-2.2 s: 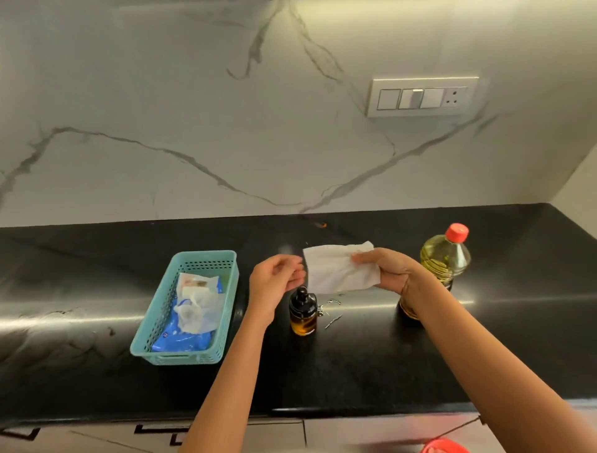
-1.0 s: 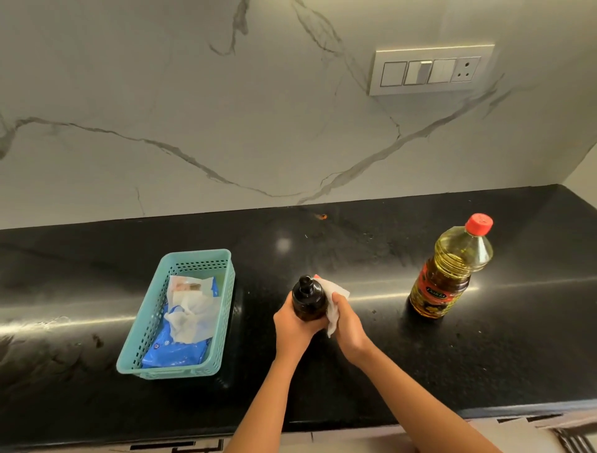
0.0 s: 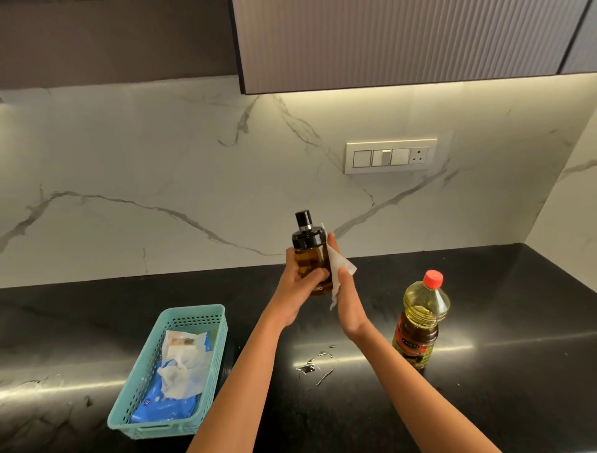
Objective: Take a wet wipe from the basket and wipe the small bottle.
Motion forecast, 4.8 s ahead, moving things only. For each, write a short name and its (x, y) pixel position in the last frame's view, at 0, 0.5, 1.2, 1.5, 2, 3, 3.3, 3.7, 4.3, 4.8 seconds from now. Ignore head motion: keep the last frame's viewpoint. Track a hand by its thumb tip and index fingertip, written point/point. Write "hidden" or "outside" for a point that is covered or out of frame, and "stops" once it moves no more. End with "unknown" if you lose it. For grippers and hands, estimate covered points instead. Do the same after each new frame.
white wet wipe: (340, 269) (351, 245) (358, 246) (355, 250) (362, 249) (332, 289) (317, 319) (325, 289) (319, 283) (311, 289)
small amber bottle with black cap: (312, 255) (322, 230) (337, 235) (335, 236) (342, 241) (312, 280) (303, 284) (289, 275) (300, 288) (289, 285)
left hand: (328, 271)/(313, 246) (337, 244)/(315, 229) (339, 241)/(319, 215) (358, 251)/(325, 217) (339, 247)/(330, 226) (341, 295)/(315, 269) (326, 298)/(310, 276) (308, 296)/(302, 273) (315, 313)/(313, 297) (309, 306)/(299, 286)
right hand: (335, 262)/(328, 235) (352, 241)/(335, 216) (353, 238)/(345, 216) (356, 227)/(336, 216) (362, 234)/(342, 227) (312, 272)/(303, 282) (300, 286)/(291, 297) (328, 266)/(317, 279) (311, 258)/(289, 272) (311, 284)/(289, 284)

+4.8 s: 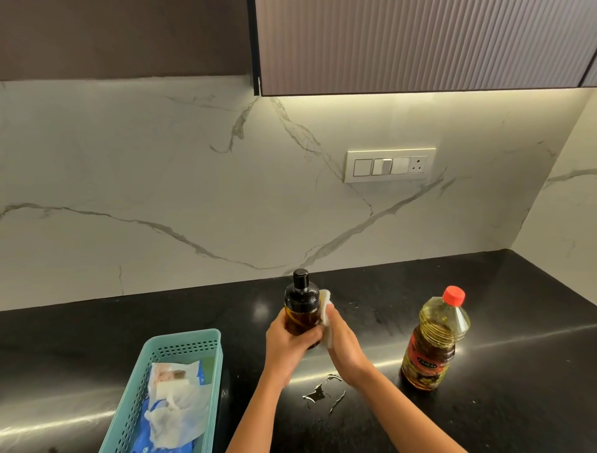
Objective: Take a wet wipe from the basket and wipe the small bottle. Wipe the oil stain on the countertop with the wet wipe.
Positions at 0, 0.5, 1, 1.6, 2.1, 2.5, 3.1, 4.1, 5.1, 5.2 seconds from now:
white wet wipe: (326, 311) (322, 360) (328, 382) (348, 338) (369, 291) (352, 298) (306, 314) (351, 305) (340, 285) (302, 292)
small amber bottle with black cap: (302, 308) (305, 328) (303, 336) (279, 327) (272, 317) (266, 298) (275, 297) (269, 298) (270, 288) (268, 288)
left hand: (325, 331)/(312, 308) (332, 341)/(306, 314) (329, 347)/(297, 324) (305, 341)/(286, 321) (298, 328)/(278, 313) (287, 308)/(270, 291) (297, 308)/(280, 291) (294, 309)/(274, 292) (291, 301)/(275, 284) (289, 301)/(272, 283)
right hand: (325, 306)/(301, 306) (315, 322)/(291, 331) (312, 347)/(305, 363) (354, 326)/(346, 328) (376, 298)/(372, 294) (337, 300)/(337, 296) (292, 323)/(287, 318) (352, 315)/(353, 299) (335, 301)/(338, 289) (301, 307)/(298, 294)

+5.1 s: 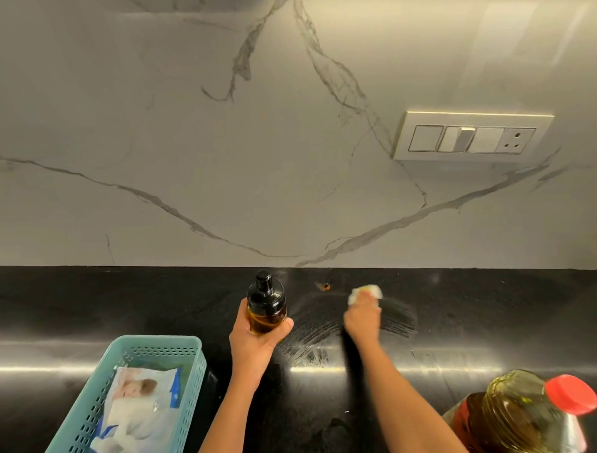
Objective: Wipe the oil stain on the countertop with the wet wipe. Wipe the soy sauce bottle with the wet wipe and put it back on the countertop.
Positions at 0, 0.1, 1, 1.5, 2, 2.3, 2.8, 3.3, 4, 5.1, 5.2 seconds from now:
white wet wipe: (366, 293) (316, 295) (278, 392) (341, 421) (366, 416) outside outside outside hidden (523, 409) (522, 406)
small amber bottle with black cap: (266, 304) (264, 304) (298, 297) (319, 298) (317, 300) (320, 305) stops
tall plastic bottle with red cap: (513, 418) (513, 418) (513, 418) (513, 418) (513, 418) (513, 418) (512, 434) (500, 424) (493, 441) (472, 437) (475, 441)
left hand: (294, 324)/(273, 299) (291, 323)/(270, 298) (321, 313)/(298, 293) (338, 312)/(321, 294) (336, 320)/(306, 289) (346, 347)/(333, 326) outside/(516, 398) outside/(501, 388) (531, 406)/(514, 364) (527, 410)/(496, 355) (502, 408)/(523, 370)
right hand: (356, 313)/(362, 297) (312, 314)/(310, 296) (282, 392)/(272, 372) (348, 407)/(342, 410) (370, 405)/(362, 407) (387, 451)/(383, 425) outside outside/(569, 431) (473, 366)/(449, 358) (522, 420)/(519, 389) (517, 410)/(515, 389)

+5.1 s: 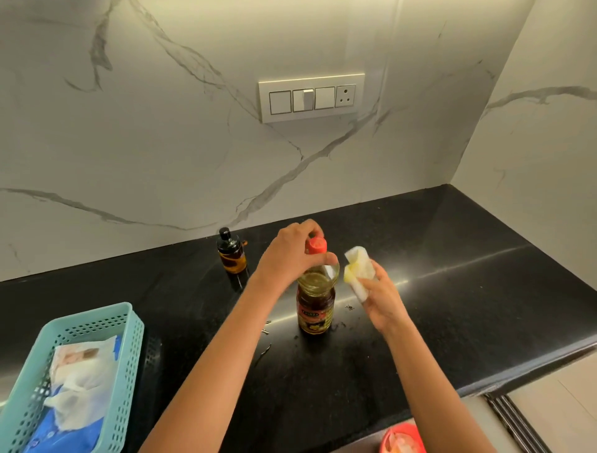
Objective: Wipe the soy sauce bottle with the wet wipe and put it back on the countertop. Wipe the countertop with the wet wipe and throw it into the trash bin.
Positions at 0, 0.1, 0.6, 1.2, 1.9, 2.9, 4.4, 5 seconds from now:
white wet wipe: (358, 271) (354, 268) (343, 252) (339, 286) (334, 302) (324, 280) (311, 323) (288, 381)
tall plastic bottle with red cap: (316, 289) (316, 289) (318, 286) (318, 285) (312, 286) (316, 245) (293, 215) (293, 215)
left hand: (336, 259)/(323, 236) (324, 263)/(335, 238) (329, 254)/(330, 232) (332, 248)/(326, 229) (329, 240)/(315, 231) (312, 203)/(300, 210) (323, 338)/(310, 314) (255, 372)/(247, 362)
right hand: (356, 277)/(357, 261) (351, 270)/(350, 259) (340, 251)/(334, 253) (336, 292)/(327, 306) (333, 303)/(326, 305) (320, 282)/(318, 284) (316, 318)/(316, 317) (309, 361)/(316, 343)

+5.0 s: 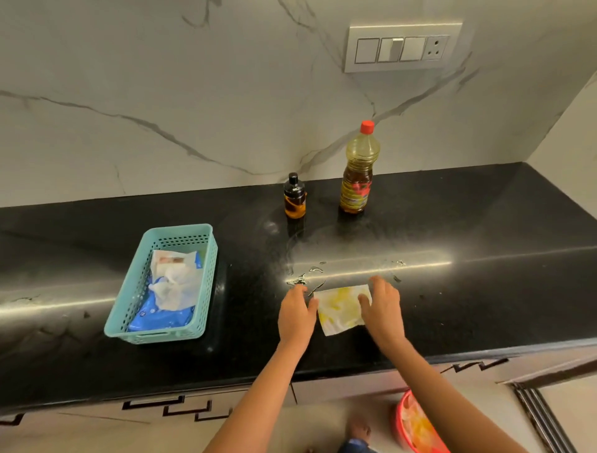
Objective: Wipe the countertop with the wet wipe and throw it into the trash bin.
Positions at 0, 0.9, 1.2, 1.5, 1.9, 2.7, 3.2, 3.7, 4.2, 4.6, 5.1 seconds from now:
white wet wipe: (342, 308) (270, 293) (319, 260) (427, 274) (278, 299) (327, 234) (365, 238) (363, 258) (403, 291) (335, 329) (351, 301)
left hand: (314, 296)/(307, 287) (270, 315)/(265, 309) (317, 288)/(313, 282) (412, 297)/(418, 274) (277, 317)/(277, 300) (259, 298)/(244, 277) (251, 324)/(232, 289) (252, 341)/(232, 295) (263, 335)/(254, 286) (270, 332)/(266, 291) (270, 332)/(266, 290)
right hand: (363, 295)/(371, 282) (278, 315)/(278, 308) (325, 273)/(325, 255) (426, 289)/(429, 277) (283, 319)/(279, 327) (303, 242)/(320, 227) (349, 244)/(355, 227) (353, 275)/(349, 257) (391, 303)/(386, 282) (321, 341)/(315, 325) (333, 321)/(333, 301)

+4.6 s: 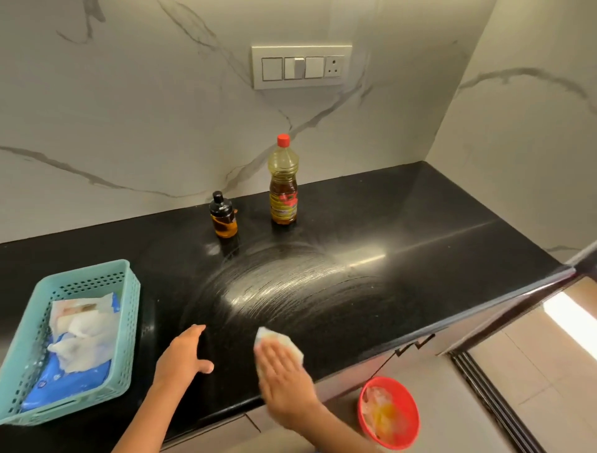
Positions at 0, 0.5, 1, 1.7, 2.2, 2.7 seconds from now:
white wet wipe: (278, 346) (293, 313) (335, 262) (306, 287) (392, 310) (400, 407)
left hand: (211, 365)/(202, 321) (211, 365)/(202, 320) (210, 363)/(200, 317) (209, 363)/(201, 320) (220, 360)/(215, 331) (303, 384)/(298, 355)
right hand: (264, 362)/(258, 346) (277, 337)/(275, 317) (316, 266)/(329, 253) (283, 304)/(293, 282) (375, 326)/(379, 313) (403, 396)/(390, 383)

